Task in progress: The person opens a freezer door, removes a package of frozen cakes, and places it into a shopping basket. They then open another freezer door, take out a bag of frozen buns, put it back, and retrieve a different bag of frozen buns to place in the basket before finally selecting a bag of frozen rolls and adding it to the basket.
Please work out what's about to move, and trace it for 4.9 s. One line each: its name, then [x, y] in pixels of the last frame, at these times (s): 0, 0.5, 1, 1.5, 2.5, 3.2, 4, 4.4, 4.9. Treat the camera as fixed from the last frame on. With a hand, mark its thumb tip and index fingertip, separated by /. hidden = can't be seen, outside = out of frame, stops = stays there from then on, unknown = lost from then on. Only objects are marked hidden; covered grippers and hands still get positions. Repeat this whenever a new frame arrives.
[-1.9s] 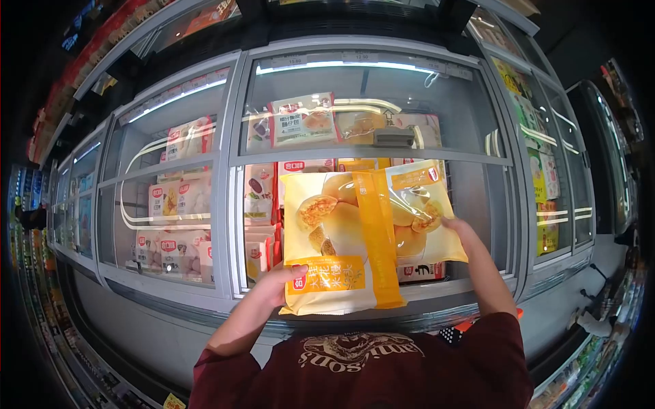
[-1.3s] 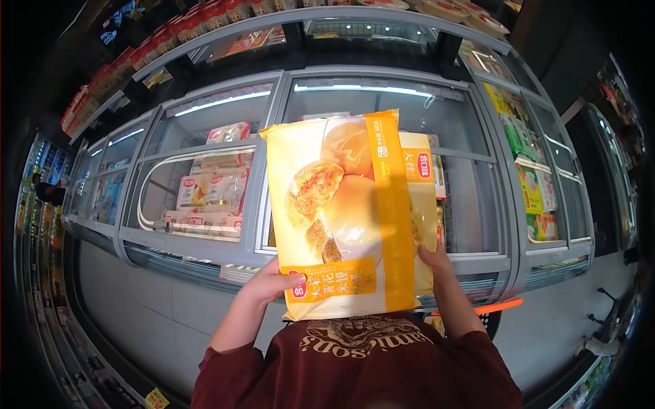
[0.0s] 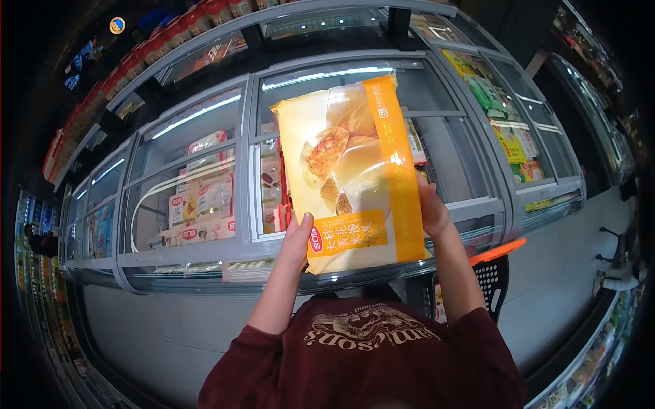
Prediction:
yellow bag of frozen buns: [348, 172] [417, 271] [444, 370] [445, 369] [441, 305] [419, 308] [432, 311] stops
yellow bag of frozen buns: hidden hidden hidden hidden hidden [424, 302] [443, 307] [481, 341] hidden
left hand: [308, 213]/[312, 201] [356, 315]/[366, 285] [420, 393]/[425, 382] [435, 385]/[437, 374] [441, 314]/[437, 311] [418, 319]/[415, 324] [448, 324]/[442, 319] [440, 340]/[445, 327] [376, 131]/[369, 113]
right hand: [423, 189]/[397, 166] [427, 350]/[454, 312] [456, 404]/[455, 391] [466, 388]/[460, 381] [461, 311]/[459, 302] [431, 321]/[438, 307] [441, 338]/[440, 325] [484, 343]/[481, 335] [447, 366]/[447, 360]

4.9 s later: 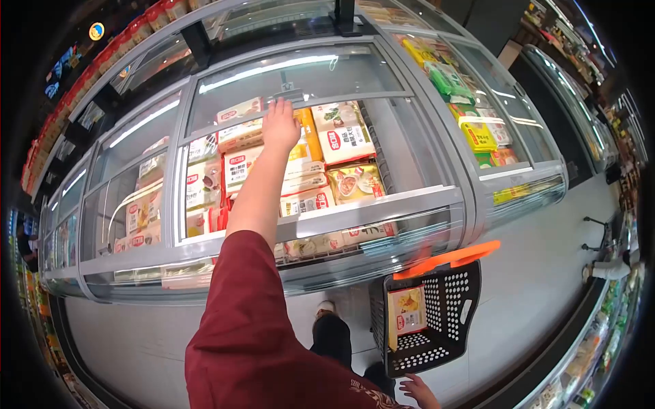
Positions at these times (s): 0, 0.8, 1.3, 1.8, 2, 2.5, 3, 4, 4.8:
black shopping basket with orange handle: [428, 312] [428, 312] [428, 312] [409, 322] [396, 343] [368, 353] [332, 347] [240, 353] [218, 354]
sliding glass freezer door: [292, 84] [301, 143] [299, 161] [276, 161] stops
sliding glass freezer door: [125, 210] [125, 210] [125, 210] [125, 210] [125, 210] [125, 210] [118, 219] [109, 222] [113, 173]
left hand: [296, 120]/[287, 101] [319, 159]/[307, 153] [330, 255]/[318, 233] outside outside [133, 344]/[129, 336] [103, 259]/[97, 246] [105, 254]/[103, 243] [113, 184]/[112, 173]
right hand: [406, 383]/[407, 376] [394, 374]/[397, 367] [449, 298]/[445, 289] [445, 269]/[442, 277] [399, 321]/[398, 328] [336, 376]/[338, 379] [274, 392]/[276, 394] [175, 309]/[177, 312] [152, 299]/[154, 300]

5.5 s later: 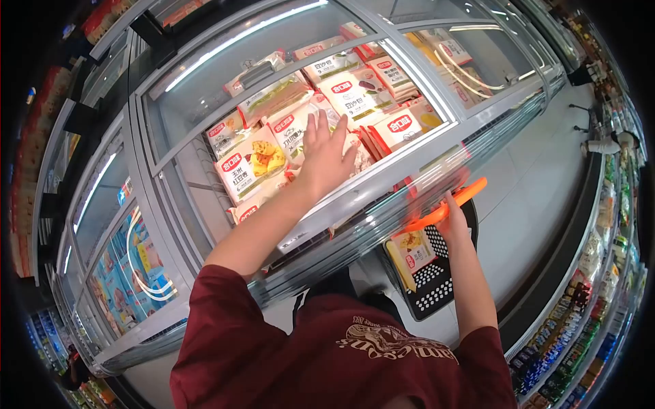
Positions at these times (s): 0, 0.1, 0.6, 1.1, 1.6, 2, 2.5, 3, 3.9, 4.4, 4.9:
pink bag of corn and red bean rolls: [414, 248] [414, 248] [414, 248] [414, 248] [422, 247] [415, 246] [416, 247] [448, 266] [404, 317] [312, 281] [269, 221]
black shopping basket with orange handle: [430, 258] [442, 248] stops
left hand: [351, 148]/[341, 117] [417, 213]/[411, 179] [435, 225]/[436, 206] [431, 276]/[434, 260] [411, 239]/[407, 234] [410, 237]/[405, 231] [414, 233]/[405, 228] [442, 253]/[431, 247] [346, 330]/[336, 310] [264, 297]/[264, 284] [237, 265]/[239, 259]
right hand: [447, 195]/[445, 200] [455, 214]/[449, 214] [445, 320]/[449, 320] [436, 308]/[435, 312] [425, 258]/[431, 267] [420, 261]/[418, 264] [423, 259]/[418, 258] [454, 283]/[446, 279] [451, 320]/[456, 290] [377, 270]/[380, 245] [310, 176]/[325, 155]

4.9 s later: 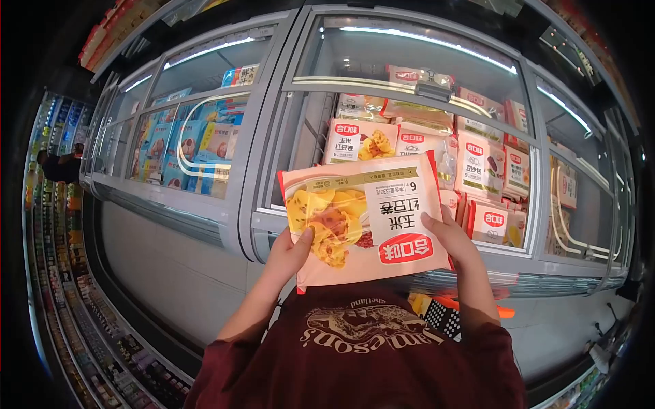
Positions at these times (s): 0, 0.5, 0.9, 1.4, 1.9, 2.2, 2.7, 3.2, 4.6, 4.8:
pink bag of corn and red bean rolls: [365, 220] [357, 151] [360, 148] [361, 139] [359, 125] [364, 75] [364, 78] [366, 89] [365, 93] [365, 96]
left hand: [311, 229]/[313, 223] [320, 149]/[318, 155] [329, 145]/[326, 154] [329, 134]/[326, 139] [328, 117]/[324, 117] [332, 78]/[329, 79] [354, 100]/[345, 93] [363, 119]/[357, 106] [380, 111]/[376, 105] [377, 113]/[372, 110]
right hand: [423, 216]/[437, 204] [406, 166]/[410, 167] [398, 156]/[401, 159] [391, 148]/[403, 151] [396, 148]/[405, 149] [397, 97]/[404, 93] [386, 82]/[390, 77] [385, 92]/[388, 84] [385, 101]/[389, 88] [378, 113]/[386, 104]

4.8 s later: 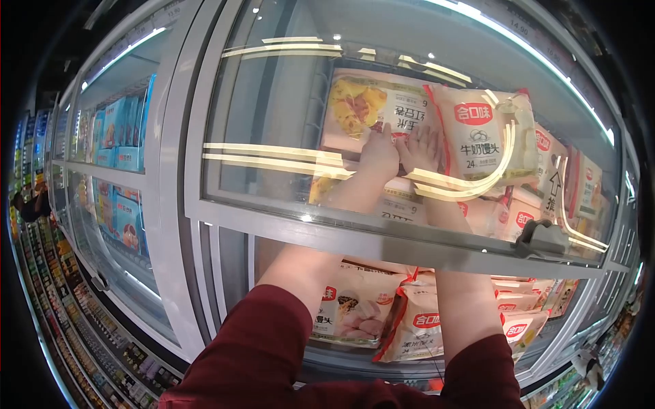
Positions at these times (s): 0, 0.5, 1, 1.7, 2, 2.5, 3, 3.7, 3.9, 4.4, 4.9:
black shopping basket with orange handle: [436, 389] [436, 389] [436, 389] [436, 389] [436, 389] [414, 407] outside outside outside outside [507, 401]
sliding glass freezer door: [409, 133] [409, 133] [471, 99] [438, 264] [446, 285] [469, 295] stops
left hand: [396, 148]/[386, 136] [402, 325]/[423, 303] [347, 234]/[344, 163] unknown
right hand: [398, 147]/[412, 127] [448, 358]/[449, 341] [529, 284]/[553, 262] outside outside outside/[443, 403] outside outside outside outside [536, 388]/[536, 388]

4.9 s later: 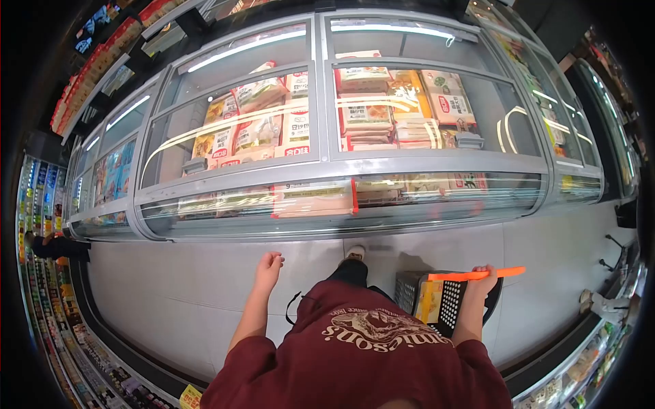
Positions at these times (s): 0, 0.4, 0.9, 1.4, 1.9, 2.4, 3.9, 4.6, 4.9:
yellow bag of frozen buns: [429, 306] [429, 306] [429, 306] [429, 306] [429, 306] [429, 306] [418, 274] [441, 271] [435, 273]
black shopping basket with orange handle: [448, 304] [466, 277] [493, 245] [498, 246] [482, 244] [490, 234] [453, 271] stops
sliding glass freezer door: [432, 112] [432, 112] [444, 117] [433, 104] [421, 77] [418, 60] hidden hidden hidden
left hand: [282, 256]/[283, 253] [404, 173]/[404, 166] [474, 146]/[471, 131] [468, 127]/[467, 114] [453, 86]/[450, 76] [444, 65]/[440, 57] [441, 260]/[436, 249] [461, 255]/[456, 251] [455, 255]/[452, 251]
right hand: [487, 265]/[489, 267] [523, 237]/[518, 235] [518, 214]/[515, 209] [514, 217]/[507, 221] [515, 216]/[511, 222] [516, 213]/[510, 221] [443, 291]/[440, 291] [464, 287]/[462, 288] [456, 287]/[455, 291]

